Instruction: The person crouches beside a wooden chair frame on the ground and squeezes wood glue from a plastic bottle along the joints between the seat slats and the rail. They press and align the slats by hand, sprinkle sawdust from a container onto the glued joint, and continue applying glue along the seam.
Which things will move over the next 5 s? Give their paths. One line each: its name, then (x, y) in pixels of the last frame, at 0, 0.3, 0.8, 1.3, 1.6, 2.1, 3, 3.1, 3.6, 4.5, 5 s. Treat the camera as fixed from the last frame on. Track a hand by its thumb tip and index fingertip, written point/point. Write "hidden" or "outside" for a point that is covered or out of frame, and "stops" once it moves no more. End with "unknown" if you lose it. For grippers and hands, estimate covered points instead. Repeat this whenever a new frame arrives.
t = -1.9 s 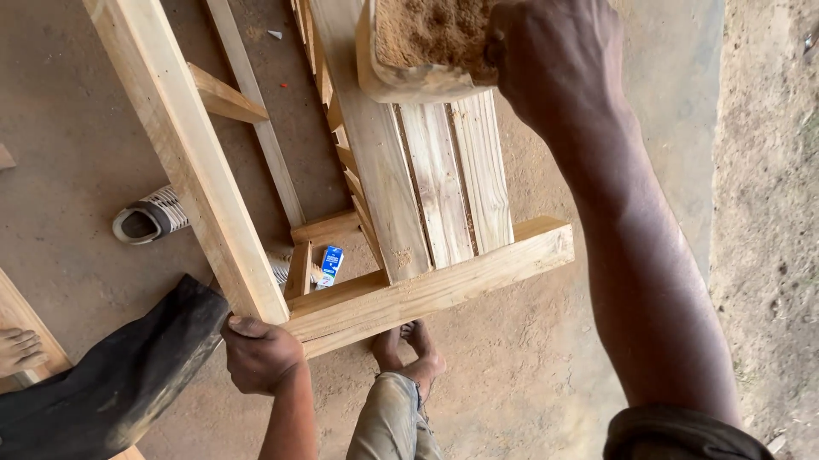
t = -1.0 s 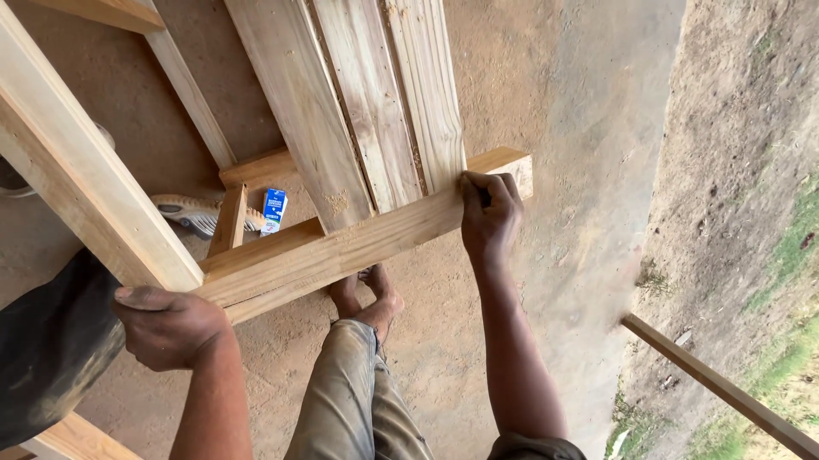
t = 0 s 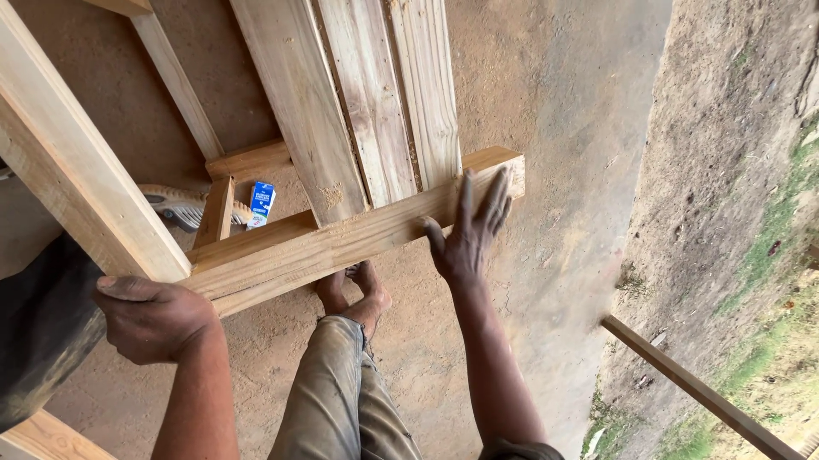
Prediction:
left hand: (105, 285)/(133, 283) (108, 287)/(134, 282) (106, 288)/(137, 285) (109, 286)/(140, 285) (111, 284)/(138, 284) (109, 285)/(136, 280) (119, 268)/(140, 271) (123, 273)/(142, 270) (104, 284)/(129, 282) (348, 134)/(354, 156) (378, 129)/(387, 147)
right hand: (426, 220)/(470, 173) (417, 208)/(470, 168) (428, 207)/(470, 175) (456, 221)/(474, 186) (377, 286)/(385, 229) (455, 210)/(502, 178) (539, 119)/(542, 106) (559, 59)/(562, 46) (501, 212)/(509, 204) (486, 169)/(490, 167) outside

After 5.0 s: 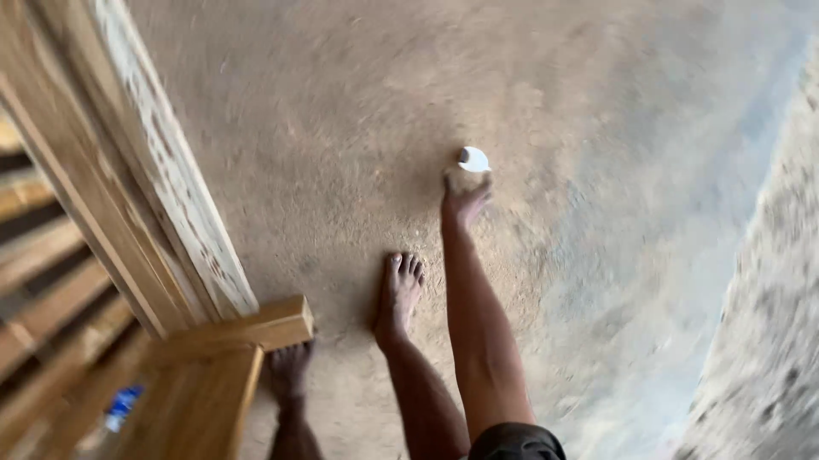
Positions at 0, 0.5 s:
white plastic glue bottle with blue label: (473, 160) (477, 243)
left hand: (262, 359)/(279, 376) (170, 342)/(194, 360)
right hand: (440, 151)/(501, 151) (460, 227)/(474, 214)

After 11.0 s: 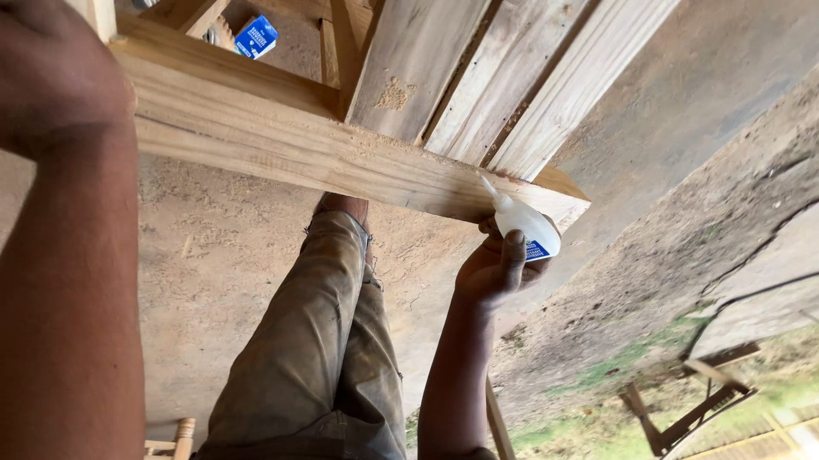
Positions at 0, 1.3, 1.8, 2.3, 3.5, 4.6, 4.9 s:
white plastic glue bottle with blue label: (526, 227) (500, 234) (497, 230) (504, 228) (496, 229) (498, 226) (471, 231)
left hand: outside outside outside outside/(15, 1) outside outside outside
right hand: (518, 235)/(534, 216) (492, 236)/(515, 222) (490, 231)/(511, 217) (498, 230)/(516, 215) (488, 232)/(510, 217) (491, 230)/(511, 214) (461, 234)/(488, 224)

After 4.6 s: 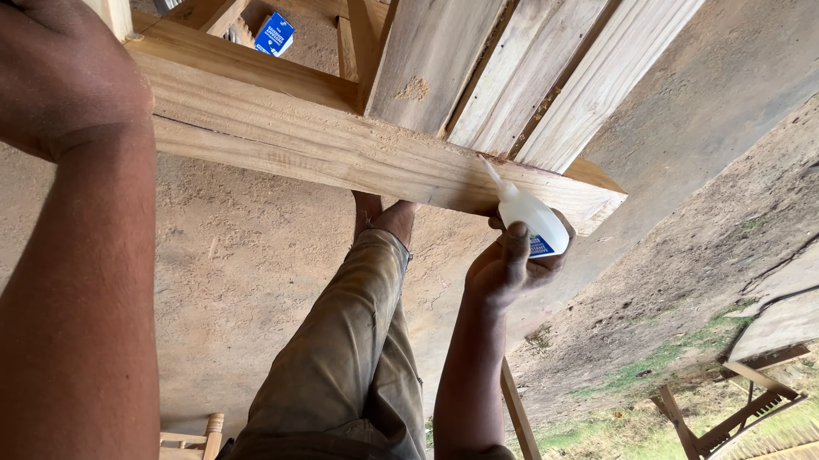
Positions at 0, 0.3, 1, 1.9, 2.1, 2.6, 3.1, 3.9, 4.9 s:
white plastic glue bottle with blue label: (531, 222) (503, 228) (484, 227) (475, 227) (474, 230) (472, 234) (466, 238) (464, 239) (490, 255)
left hand: (41, 1)/(24, 18) (23, 5)/(30, 3) outside outside outside outside outside outside outside
right hand: (525, 227)/(543, 210) (494, 231)/(520, 221) (471, 229)/(501, 222) (462, 230)/(491, 224) (460, 233)/(489, 227) (459, 235)/(487, 231) (451, 239)/(481, 233) (453, 238)/(478, 235) (488, 270)/(517, 238)

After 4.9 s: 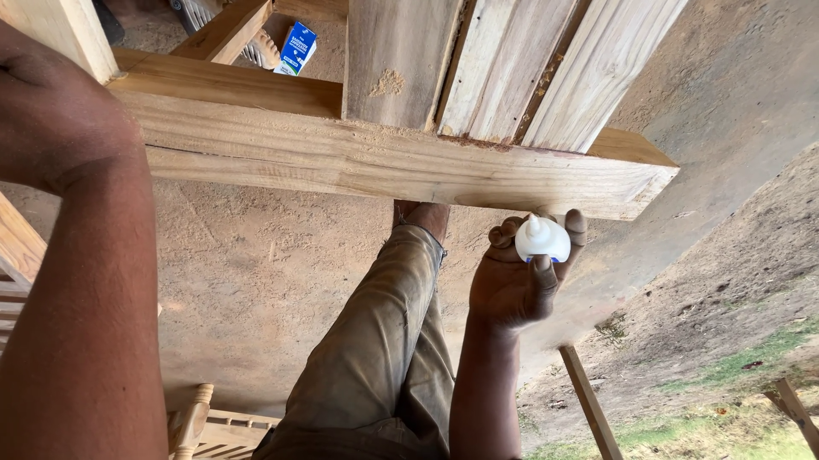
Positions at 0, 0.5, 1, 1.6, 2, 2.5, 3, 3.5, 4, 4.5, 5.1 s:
white plastic glue bottle with blue label: (543, 240) (537, 225) (512, 223) (480, 191) (483, 186) (484, 188) (479, 191) (480, 195) (475, 202) (472, 205) (464, 212)
left hand: (12, 54)/outside (24, 18)/(16, 41) (14, 23)/(23, 29) (62, 22)/(48, 1) (67, 16)/(74, 10) (66, 23)/(81, 21) (67, 33)/(65, 29) (59, 34)/(72, 33) (40, 35)/(43, 25) (33, 42)/(16, 18) (11, 49)/(3, 15)
right hand: (541, 257)/(573, 220) (526, 231)/(559, 217) (497, 228)/(533, 213) (460, 198)/(501, 180) (465, 195)/(504, 178) (467, 195)/(506, 182) (461, 199)/(502, 185) (461, 201)/(501, 188) (455, 205)/(494, 194) (451, 208)/(492, 197) (446, 213)/(486, 202)

